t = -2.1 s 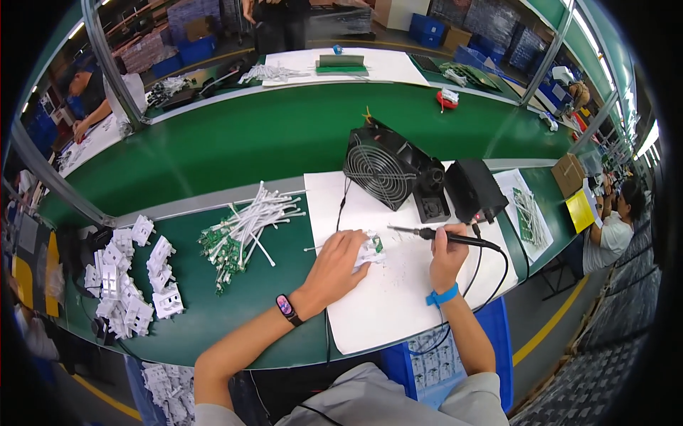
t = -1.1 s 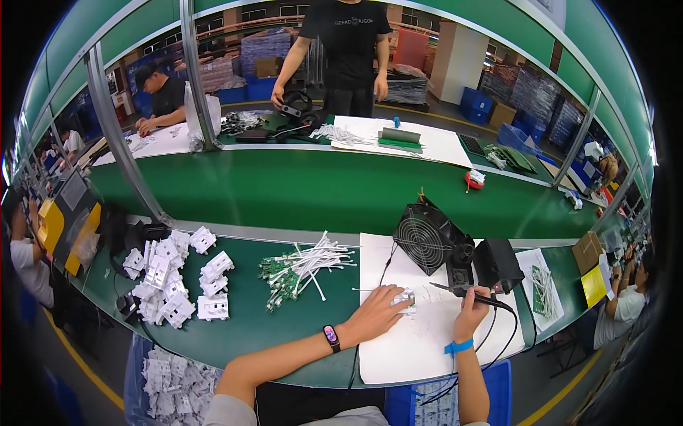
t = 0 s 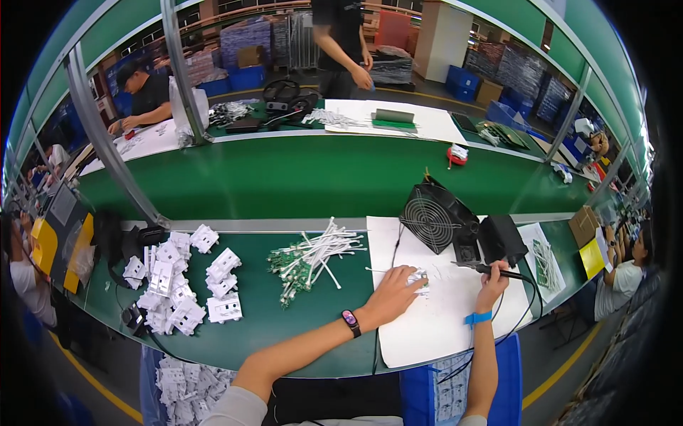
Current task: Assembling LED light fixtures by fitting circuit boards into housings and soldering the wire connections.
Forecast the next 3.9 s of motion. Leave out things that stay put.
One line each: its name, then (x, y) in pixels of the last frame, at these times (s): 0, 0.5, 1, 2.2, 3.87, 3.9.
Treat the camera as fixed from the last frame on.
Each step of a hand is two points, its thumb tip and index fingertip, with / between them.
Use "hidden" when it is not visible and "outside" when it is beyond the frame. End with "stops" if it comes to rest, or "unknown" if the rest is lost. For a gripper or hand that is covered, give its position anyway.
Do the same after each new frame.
black soldering iron: (491, 271) (484, 270) (484, 274) (465, 277) stops
right hand: (495, 262)/(492, 266) (488, 261)/(483, 266) (488, 265)/(485, 271) (465, 269)/(467, 275) stops

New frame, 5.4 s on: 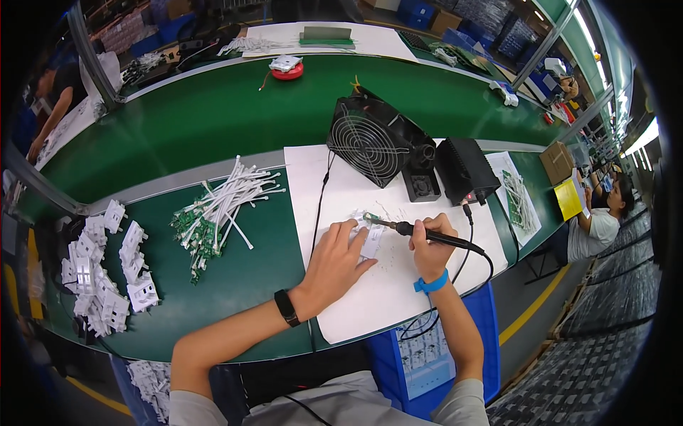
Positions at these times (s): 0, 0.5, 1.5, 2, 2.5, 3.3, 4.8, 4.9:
black soldering iron: (420, 232) (420, 233) (442, 237) (464, 160) (442, 158) stops
bundle of white wires and green circuit boards: (518, 200) (518, 200) (518, 200) (518, 200) (518, 200) (518, 200) (517, 70) (508, 56)
right hand: (413, 220)/(423, 231) (413, 222)/(423, 234) (443, 222)/(447, 236) (461, 151)/(462, 161) (435, 150)/(438, 153) (538, 196)/(544, 192) (521, 83)/(532, 71) (520, 73)/(525, 58)

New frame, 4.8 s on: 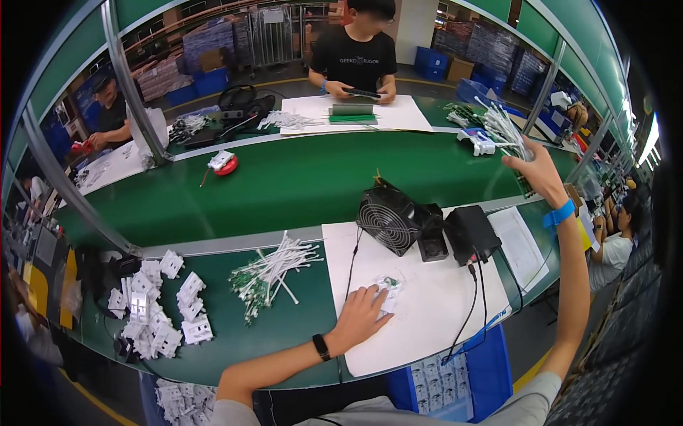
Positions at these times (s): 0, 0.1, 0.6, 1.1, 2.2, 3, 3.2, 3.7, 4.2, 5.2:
white plastic housing with wired green board: (386, 293) (385, 295) (391, 307) stops
bundle of white wires and green circuit boards: (508, 141) (496, 134) (307, 127) (321, 121) (338, 130) (323, 115) (441, 119) stops
left hand: (389, 314)/(385, 289) (390, 314)/(385, 289) (372, 334)/(374, 307) (314, 364)/(307, 357) (275, 356)/(259, 360) (271, 349)/(261, 356) (274, 349)/(264, 356) (271, 349)/(261, 356) (271, 345)/(262, 351) outside
right hand: (507, 159)/(521, 138) (500, 157)/(511, 133) (296, 143)/(339, 127) (306, 122)/(337, 122) (321, 133)/(356, 133) (305, 118)/(344, 116) (338, 89)/(374, 87) (307, 83)/(340, 68) (434, 401)/(471, 374) (391, 417)/(369, 392)

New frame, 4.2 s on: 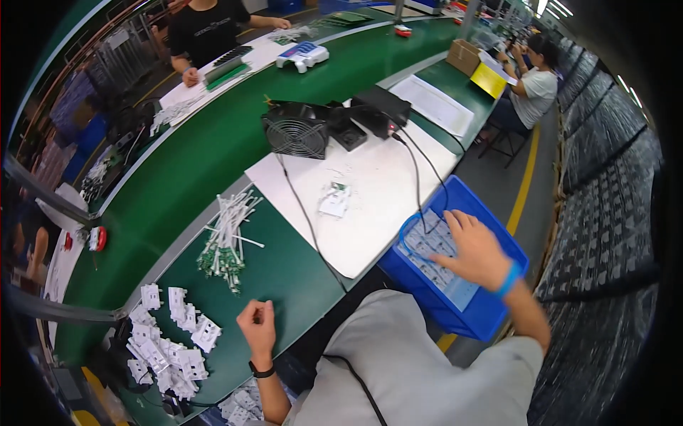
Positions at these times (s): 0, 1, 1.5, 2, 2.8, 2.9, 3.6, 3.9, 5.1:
white plastic housing with wired green board: (335, 199) (335, 199) (335, 199) (334, 198) (332, 188) (334, 188) (159, 197) (110, 261) (110, 261)
left hand: (267, 302)/(264, 313) (373, 349)/(372, 339) (330, 301)/(322, 297) (343, 212)/(314, 192) (340, 215)/(319, 191) (342, 214)/(320, 190) (179, 208)/(149, 195) (233, 226)/(209, 199) (222, 386)/(212, 387)
right hand: (432, 258)/(445, 216) (406, 294)/(372, 285) (349, 225)/(359, 231) (352, 182)/(352, 172) (358, 177)/(353, 178) stops

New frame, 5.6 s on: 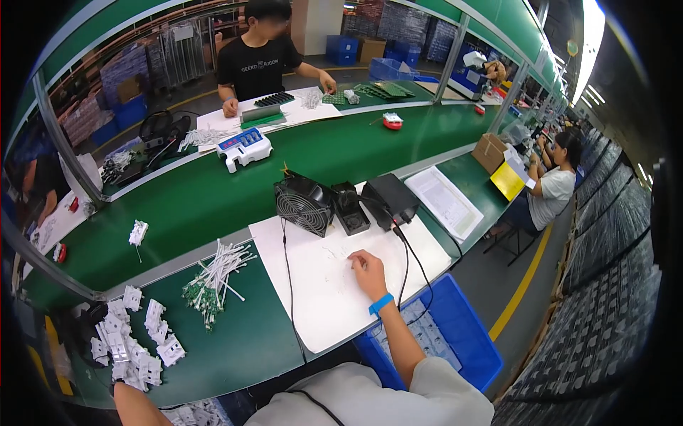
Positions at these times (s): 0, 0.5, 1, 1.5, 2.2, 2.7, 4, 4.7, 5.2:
white plastic housing: (171, 350) (171, 350) (171, 350) (177, 344) (182, 343) (193, 338) (246, 324) (289, 273) (320, 283)
small green circuit board with white wire: hidden hidden hidden hidden (198, 235) (215, 313) (278, 315) (286, 251) (322, 278)
left hand: (153, 338)/(144, 337) (186, 384)/(176, 389) (184, 356)/(168, 351) (194, 353)/(167, 339) (192, 350)/(175, 340) (205, 341)/(166, 327) (249, 317)/(240, 301) (292, 267)/(279, 249) (326, 283)/(319, 265)
right hand: (354, 259)/(350, 257) (316, 283)/(316, 275) (223, 284)/(218, 283) (203, 263)/(205, 256) (196, 237)/(194, 228) (209, 305)/(208, 305) (253, 309)/(250, 297) (323, 262)/(321, 261) (349, 195)/(353, 194)

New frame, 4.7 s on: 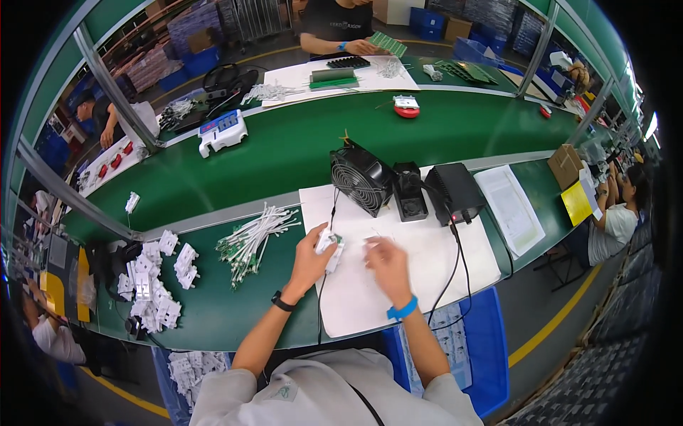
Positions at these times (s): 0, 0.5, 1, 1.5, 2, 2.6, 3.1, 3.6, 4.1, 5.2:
black soldering iron: (429, 189) (425, 188) (427, 191) (438, 198) (443, 227) (426, 248) (413, 257) (410, 256) (414, 257) (408, 263)
white plastic housing: (330, 249) (359, 267) (361, 263) (360, 264) (362, 271) (353, 264) stops
small green circuit board with white wire: (332, 226) (363, 263) (363, 258) (363, 259) (366, 263) (358, 260) stops
left hand: (334, 244)/(325, 222) (365, 269)/(363, 248) (362, 263)/(362, 243) (361, 263)/(361, 241) (367, 280)/(364, 246) (351, 276)/(352, 252) (352, 277)/(360, 261) stops
right hand: (367, 247)/(365, 245) (412, 180)/(416, 180) (419, 181)/(420, 184) (433, 187)/(434, 191) (436, 214)/(437, 215) (427, 240)/(425, 244) (410, 250)/(411, 253) (408, 249)/(409, 252) (411, 249)/(411, 254) (405, 253)/(407, 260)

